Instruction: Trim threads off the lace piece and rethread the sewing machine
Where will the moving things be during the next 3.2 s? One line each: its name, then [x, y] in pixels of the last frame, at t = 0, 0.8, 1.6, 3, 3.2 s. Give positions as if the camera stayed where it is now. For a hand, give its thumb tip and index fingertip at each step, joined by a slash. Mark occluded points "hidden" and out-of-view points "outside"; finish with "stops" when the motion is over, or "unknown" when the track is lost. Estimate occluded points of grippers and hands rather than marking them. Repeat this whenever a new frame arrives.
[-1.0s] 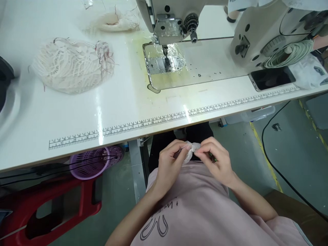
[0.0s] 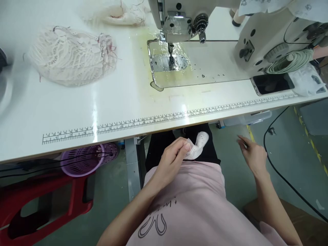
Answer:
white lace piece: [195, 148] [188, 150] [185, 154] [170, 154] [129, 144]
thread snips: [243, 143] [215, 138] [207, 150] [240, 151] [240, 153]
left hand: [189, 145]/[187, 157] [186, 154]/[186, 151] [183, 153]/[186, 163] [164, 148]/[166, 159] [132, 116]/[134, 113]
right hand: [239, 141]/[238, 136] [201, 145]/[202, 144] [187, 157]/[185, 154] [237, 149]/[233, 147] [235, 150]/[234, 152]

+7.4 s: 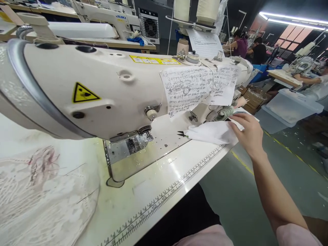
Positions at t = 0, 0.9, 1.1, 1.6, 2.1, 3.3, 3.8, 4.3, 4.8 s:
white cloth: [214, 131] [204, 140] [206, 142] [214, 143] [223, 142] [211, 141] [205, 143] [207, 142] [208, 143]
metal bobbin case: hidden hidden hidden [194, 145] [200, 146] [190, 153] [173, 153] [167, 152] [167, 163]
right hand: [231, 123]/[228, 120] [203, 158]/[199, 155] [209, 154]/[205, 153] [226, 144]/[223, 143] [241, 141]/[238, 139] [210, 147]/[206, 146] [206, 139]/[202, 141] [209, 149]/[200, 151] [204, 148]/[198, 151]

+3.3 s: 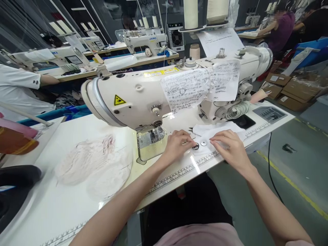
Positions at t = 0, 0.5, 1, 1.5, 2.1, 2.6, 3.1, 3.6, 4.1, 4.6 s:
metal bobbin case: [195, 146] [178, 143] [172, 140] [175, 152] stops
left hand: [196, 142]/[193, 145] [176, 141]/[177, 146] [174, 138]/[176, 138] [175, 148]/[174, 153] [200, 161]/[200, 152] stops
right hand: [214, 141]/[211, 140] [213, 133]/[209, 136] [214, 143]/[206, 145] [209, 142]/[203, 144] [203, 144]/[199, 143] [201, 146]/[201, 147] [204, 146]/[200, 144] [207, 145]/[208, 143] [208, 143]/[203, 142] [207, 142]/[207, 143]

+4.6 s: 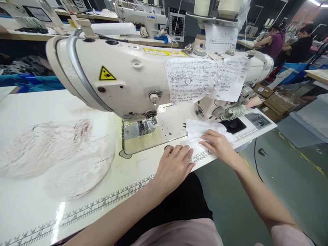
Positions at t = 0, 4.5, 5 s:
silver bobbin: hidden [233, 205] [245, 155]
right hand: [201, 141]/[200, 142] [237, 200]/[233, 205] [251, 155]/[247, 155]

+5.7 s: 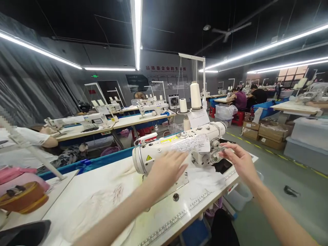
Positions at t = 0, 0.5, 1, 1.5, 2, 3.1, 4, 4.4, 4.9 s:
white sewing thread: hidden hidden [185, 106] [174, 125] [176, 132] [190, 136] [172, 134] [180, 129] [175, 130]
left hand: [185, 163]/[187, 155] [187, 134]/[182, 135] [188, 122]/[180, 124] [205, 161]/[200, 163] [194, 154]/[194, 161] [195, 157]/[195, 163] [190, 150]/[190, 155] stops
right hand: [226, 149]/[224, 148] [224, 151]/[222, 151] [229, 146]/[228, 146] [189, 128]/[186, 129] [186, 134]/[181, 135] [197, 129]/[200, 133] [178, 136]/[180, 136] [184, 130]/[186, 131] [180, 131]/[180, 133]

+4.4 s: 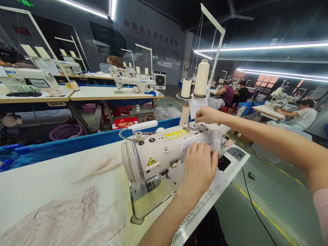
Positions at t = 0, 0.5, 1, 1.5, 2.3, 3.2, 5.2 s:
silver bobbin: hidden hidden hidden hidden [213, 139] [203, 140] [200, 140]
white sewing thread: [194, 122] [189, 122] [190, 123] [187, 126] [198, 123] [191, 126] [202, 124]
left hand: [215, 153]/[212, 158] [216, 154]/[213, 160] [214, 152]/[212, 159] [215, 151]/[213, 160] [213, 132]/[217, 144] [200, 136]/[207, 144] [197, 139]/[203, 142]
right hand: [196, 122]/[197, 124] [192, 123]/[191, 125] [192, 123]/[193, 125] [192, 126]/[193, 128] [199, 121]/[199, 123] [193, 127]/[192, 129] [206, 121]/[205, 123]

